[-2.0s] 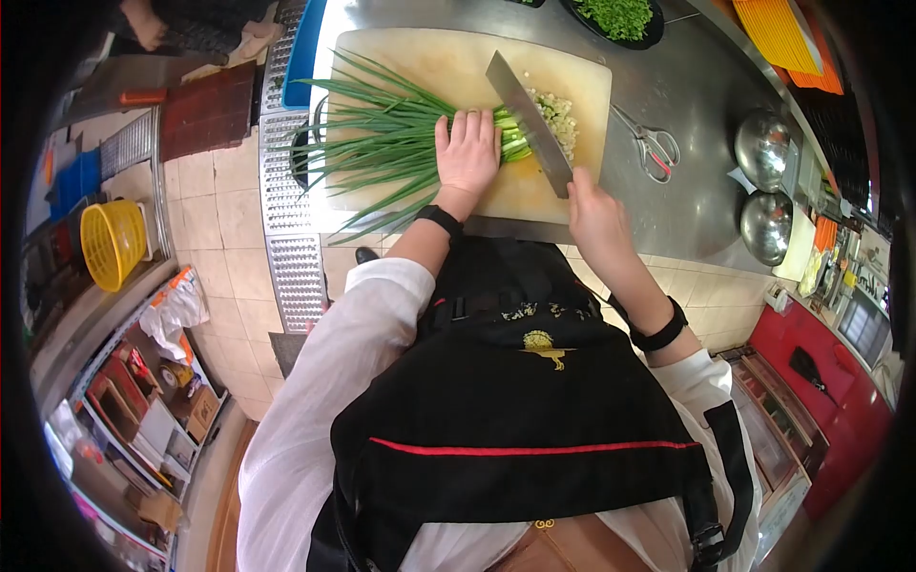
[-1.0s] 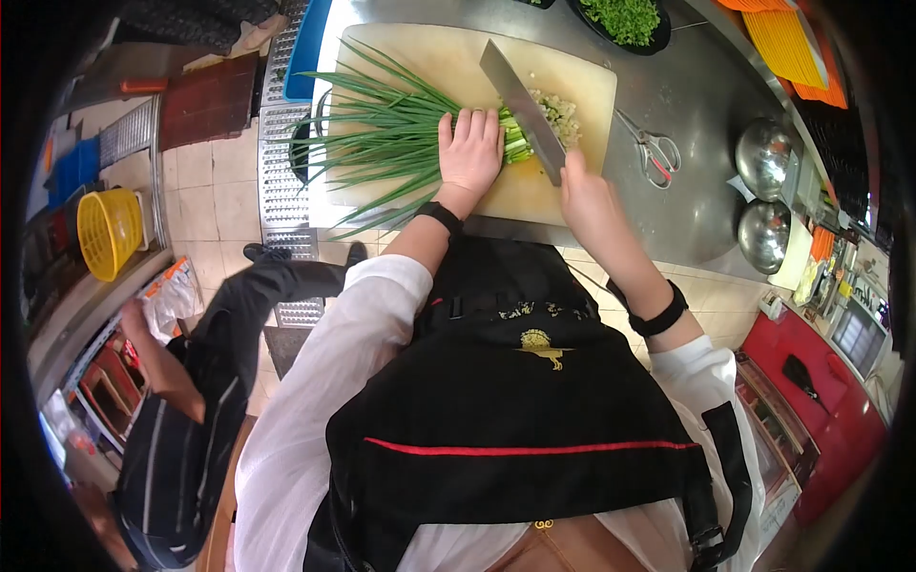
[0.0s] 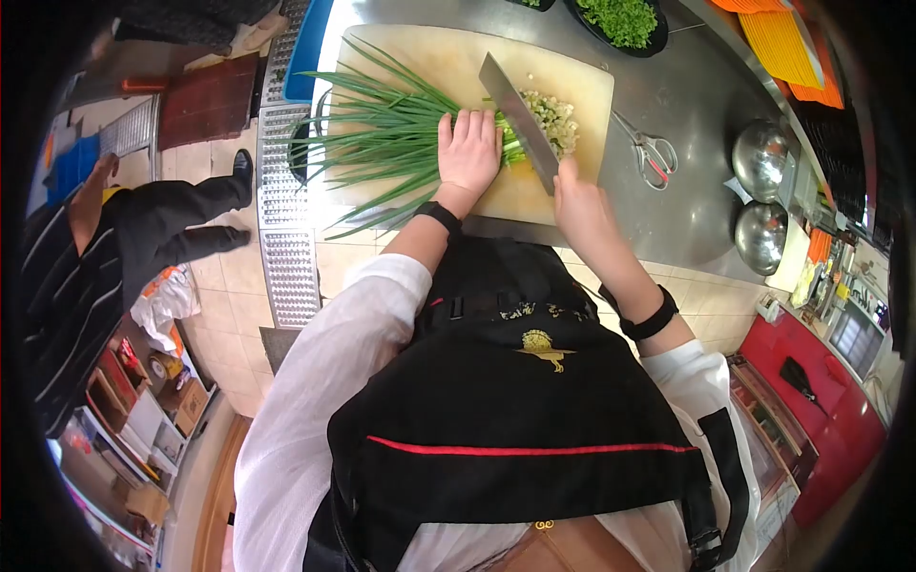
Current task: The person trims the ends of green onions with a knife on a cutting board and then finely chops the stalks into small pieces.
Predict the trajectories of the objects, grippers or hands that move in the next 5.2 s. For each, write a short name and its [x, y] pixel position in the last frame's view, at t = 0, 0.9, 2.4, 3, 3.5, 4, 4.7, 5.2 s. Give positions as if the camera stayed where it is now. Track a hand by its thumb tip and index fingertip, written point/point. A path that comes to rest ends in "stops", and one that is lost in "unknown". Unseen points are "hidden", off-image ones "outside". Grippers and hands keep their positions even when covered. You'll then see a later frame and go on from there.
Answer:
kitchen cleaver: [522, 124] [503, 94] [520, 121] [505, 102] [518, 116] [493, 86] [508, 115] [509, 112]
left hand: [497, 129]/[489, 110] [503, 172]/[481, 101] [502, 162]/[474, 110] [491, 135]/[481, 114] stops
right hand: [561, 185]/[566, 174] [531, 150]/[539, 146] [561, 190]/[565, 172] [540, 169]/[543, 157] [558, 181]/[563, 172] [526, 148]/[533, 142] [538, 176]/[546, 168] [546, 170]/[554, 164]

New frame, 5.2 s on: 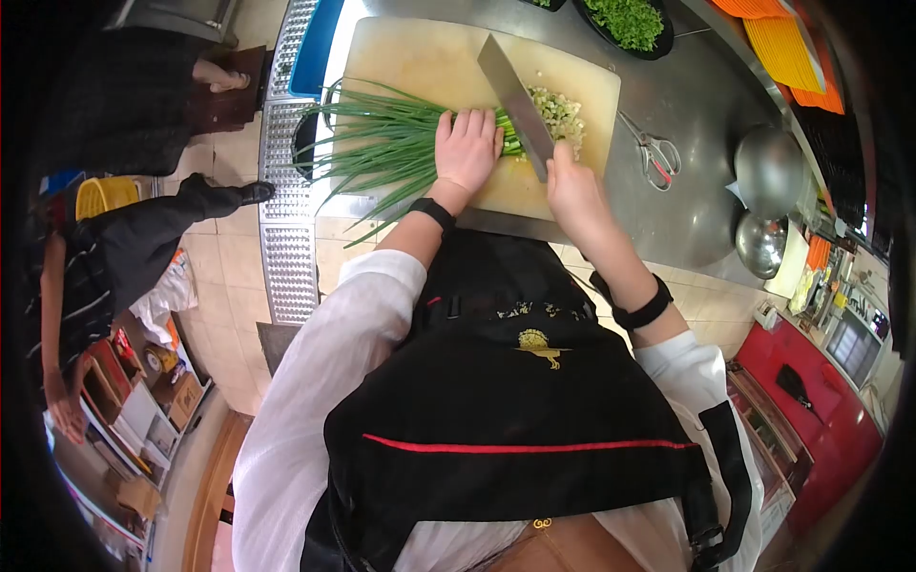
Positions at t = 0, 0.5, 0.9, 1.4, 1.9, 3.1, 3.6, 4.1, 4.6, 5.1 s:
kitchen cleaver: [518, 106] [497, 84] [515, 110] [501, 93] [514, 112] [523, 106] [521, 105] [526, 101] [526, 118] [518, 90]
left hand: [498, 128]/[489, 111] [498, 128]/[489, 111] [497, 128]/[489, 110] [496, 129]/[488, 109] [493, 129]/[485, 108] [512, 114]/[505, 97] [499, 125]/[484, 94] [499, 128]/[486, 103] stops
right hand: [554, 165]/[562, 159] [525, 150]/[532, 142] [546, 172]/[555, 167] [527, 158]/[535, 153] [545, 177]/[555, 172] [549, 169]/[556, 164] [545, 169]/[553, 161] [550, 163]/[560, 162] [559, 189]/[563, 176] [546, 154]/[556, 150]

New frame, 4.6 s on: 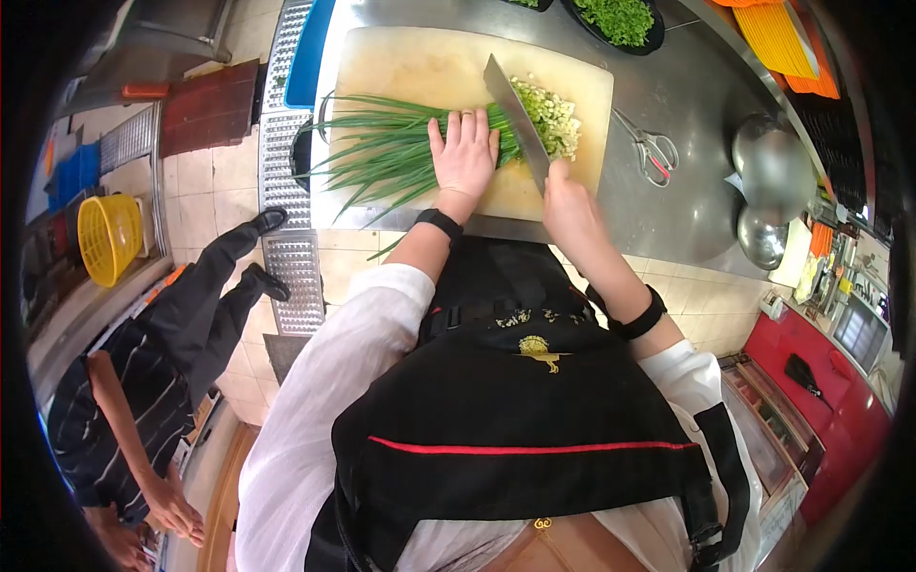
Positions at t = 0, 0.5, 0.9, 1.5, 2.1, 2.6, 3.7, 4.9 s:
kitchen cleaver: [520, 122] [510, 94] [513, 117] [511, 121] [499, 94] [499, 114] [497, 95] [505, 97]
left hand: [492, 132]/[479, 108] [491, 132]/[479, 110] [491, 131]/[479, 109] [491, 130]/[479, 110] [490, 132]/[476, 109] [486, 130]/[472, 106] [469, 153]/[468, 101] [484, 131]/[475, 106]
right hand: [556, 192]/[559, 178] [541, 157]/[550, 152] [544, 182]/[550, 173] [545, 184]/[552, 178] [530, 154]/[540, 150] [532, 178]/[538, 169] [525, 149]/[537, 148] [536, 155]/[547, 153]

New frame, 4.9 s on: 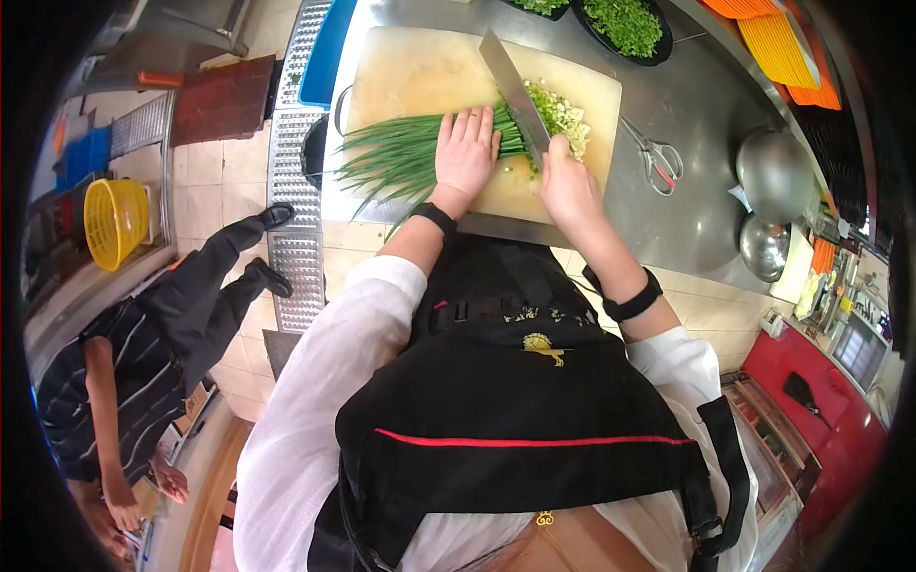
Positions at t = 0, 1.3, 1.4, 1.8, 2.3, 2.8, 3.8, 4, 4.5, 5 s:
kitchen cleaver: [517, 99] [513, 116] [510, 112] [506, 94] [500, 103] [506, 110] [492, 85] [491, 87] [499, 109] [482, 86]
left hand: [495, 132]/[488, 107] [494, 132]/[488, 111] [494, 133]/[487, 111] [494, 133]/[486, 110] [491, 132]/[483, 108] [491, 132]/[482, 108] [482, 126]/[465, 95] [479, 134]/[469, 104] [478, 134]/[470, 111] [481, 135]/[471, 113]
right hand: [545, 156]/[556, 155] [544, 179]/[553, 173] [539, 174]/[546, 168] [530, 148]/[542, 146] [528, 163]/[537, 157] [535, 167]/[545, 165] [516, 143]/[528, 140] [515, 142]/[526, 140] [536, 176]/[542, 168] [511, 143]/[519, 139]

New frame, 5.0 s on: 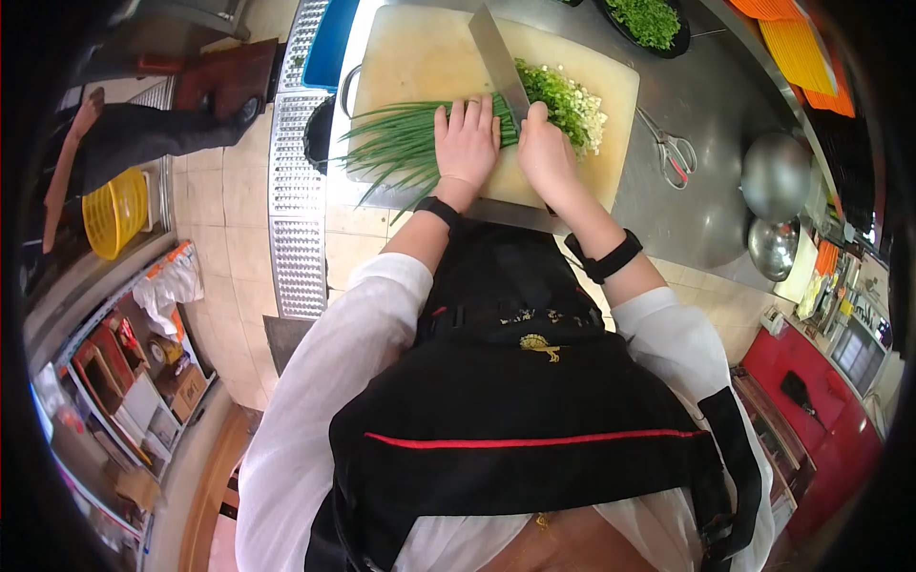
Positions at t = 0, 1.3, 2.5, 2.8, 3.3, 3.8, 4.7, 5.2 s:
kitchen cleaver: [499, 69] [507, 104] [512, 82] [520, 75] [507, 89] [509, 85] [507, 98] [487, 63]
left hand: [496, 119]/[487, 96] [492, 119]/[475, 91] [489, 112]/[472, 82] [490, 114]/[478, 87] stops
right hand: [529, 128]/[536, 125] [538, 164]/[548, 159] [536, 140]/[547, 140] [548, 134]/[561, 135] [540, 155]/[546, 147] [542, 145]/[554, 143] [542, 164]/[549, 155] [514, 120]/[525, 117]

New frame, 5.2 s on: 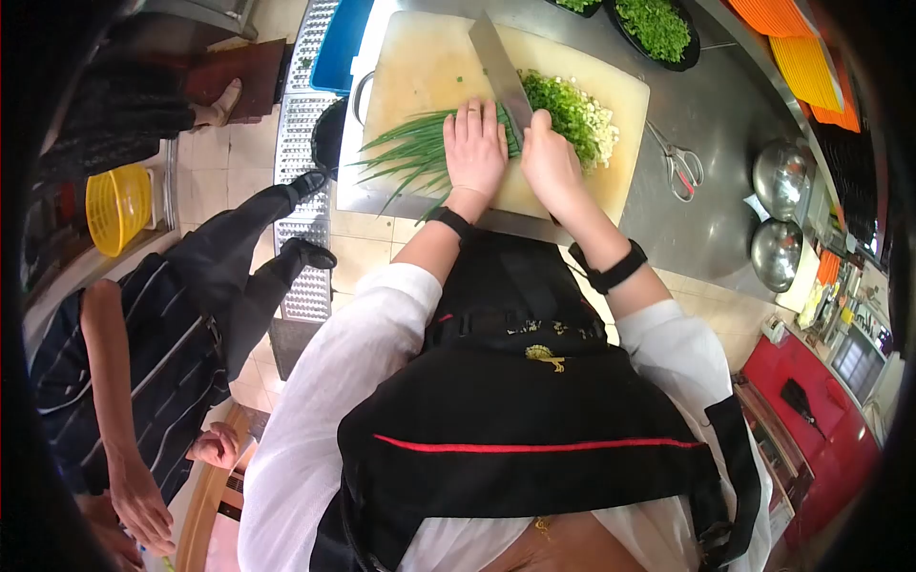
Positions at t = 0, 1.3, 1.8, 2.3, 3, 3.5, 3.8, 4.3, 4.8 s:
kitchen cleaver: [502, 74] [494, 80] [496, 83] [494, 78] [490, 78] [500, 108] [510, 107] [505, 120] [485, 82]
left hand: [498, 127]/[489, 99] [479, 130]/[469, 100] [482, 139]/[484, 108] [484, 137]/[489, 109] [481, 139]/[483, 110] stops
right hand: [528, 133]/[538, 130] [519, 136]/[532, 136] [524, 139]/[531, 133] [524, 139]/[531, 132] [519, 142]/[527, 135] [532, 168]/[545, 166] [538, 170]/[552, 171] [533, 176]/[545, 177] [518, 139]/[526, 136]

